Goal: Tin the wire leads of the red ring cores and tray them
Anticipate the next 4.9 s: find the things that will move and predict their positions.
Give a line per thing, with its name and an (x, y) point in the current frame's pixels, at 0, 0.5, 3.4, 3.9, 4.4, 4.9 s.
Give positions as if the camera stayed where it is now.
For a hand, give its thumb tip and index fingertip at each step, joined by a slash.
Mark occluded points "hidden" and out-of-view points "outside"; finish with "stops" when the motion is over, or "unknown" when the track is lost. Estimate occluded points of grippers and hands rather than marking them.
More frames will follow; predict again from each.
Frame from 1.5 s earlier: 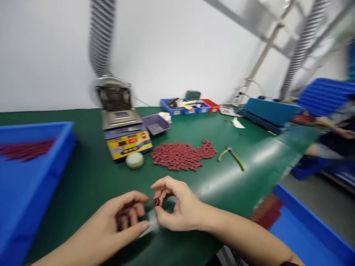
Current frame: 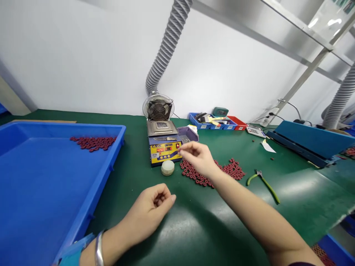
red ring core: (179, 151) (166, 117) hidden hidden (75, 189) (75, 189)
red ring core: hidden hidden hidden (233, 188) (215, 166) (166, 116)
left hand: (177, 196)/(169, 207) (174, 214)/(169, 213) unknown
right hand: (179, 152)/(179, 150) (162, 117)/(163, 120) (233, 184)/(235, 176) (233, 190)/(233, 187) (216, 169)/(213, 164) (166, 116)/(169, 121)

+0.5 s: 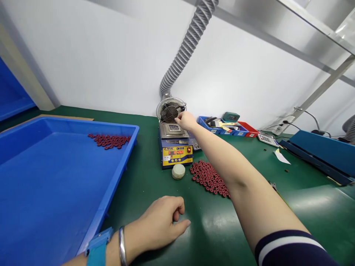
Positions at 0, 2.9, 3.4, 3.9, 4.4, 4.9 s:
red ring core: (177, 119) hidden hidden (92, 184) stops
red ring core: hidden hidden (246, 198) (231, 174) (181, 119) (173, 124)
right hand: (176, 119)/(176, 122) (246, 195)/(249, 186) (246, 200)/(246, 198) (232, 178)/(229, 172) (180, 118)/(183, 123) (173, 123)/(175, 124)

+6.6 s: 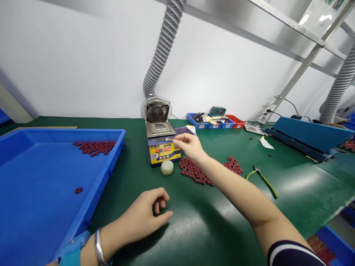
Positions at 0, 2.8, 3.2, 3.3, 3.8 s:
red ring core: (174, 142) hidden (84, 186) stops
red ring core: hidden (229, 178) (208, 160) (195, 145) (160, 116)
right hand: (172, 140)/(174, 141) (226, 179)/(227, 178) (207, 162)/(207, 159) (195, 147)/(194, 145) (161, 116)/(162, 118)

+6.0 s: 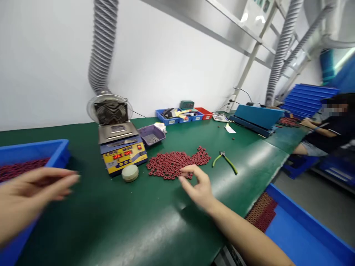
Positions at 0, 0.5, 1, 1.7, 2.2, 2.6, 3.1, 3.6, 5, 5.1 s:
red ring core: hidden (192, 174) (158, 194) (140, 214) (141, 217) (144, 219) (147, 211) (148, 156) (111, 119) (112, 118)
right hand: (181, 182)/(182, 174) (194, 178)/(193, 173) (161, 199)/(160, 192) (139, 222)/(139, 215) (138, 222)/(143, 217) (141, 220)/(144, 218) (144, 213)/(146, 212) (146, 157)/(147, 156) (115, 125)/(112, 120) (115, 123)/(114, 120)

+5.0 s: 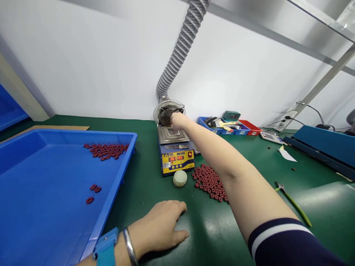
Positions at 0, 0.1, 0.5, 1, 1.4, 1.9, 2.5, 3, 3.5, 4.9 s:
red ring core: (171, 121) (173, 121) (175, 124) (189, 137) (195, 141) (180, 126) (190, 131) (218, 227) (217, 231) (210, 220)
left hand: (186, 235)/(186, 220) (186, 235)/(186, 220) (187, 235)/(184, 221) (192, 213)/(190, 202) (198, 230)/(194, 216) (186, 219)/(184, 208) (191, 209)/(189, 198) (216, 227)/(208, 226) (212, 212)/(205, 223) (216, 227)/(210, 221)
right hand: (174, 127)/(171, 122) (174, 125)/(173, 122) (174, 127)/(173, 127) (186, 135)/(187, 138) (193, 141)/(194, 141) (178, 126)/(180, 126) (188, 130)/(189, 132) (219, 233)/(215, 221) (223, 231)/(213, 231) (217, 227)/(212, 222)

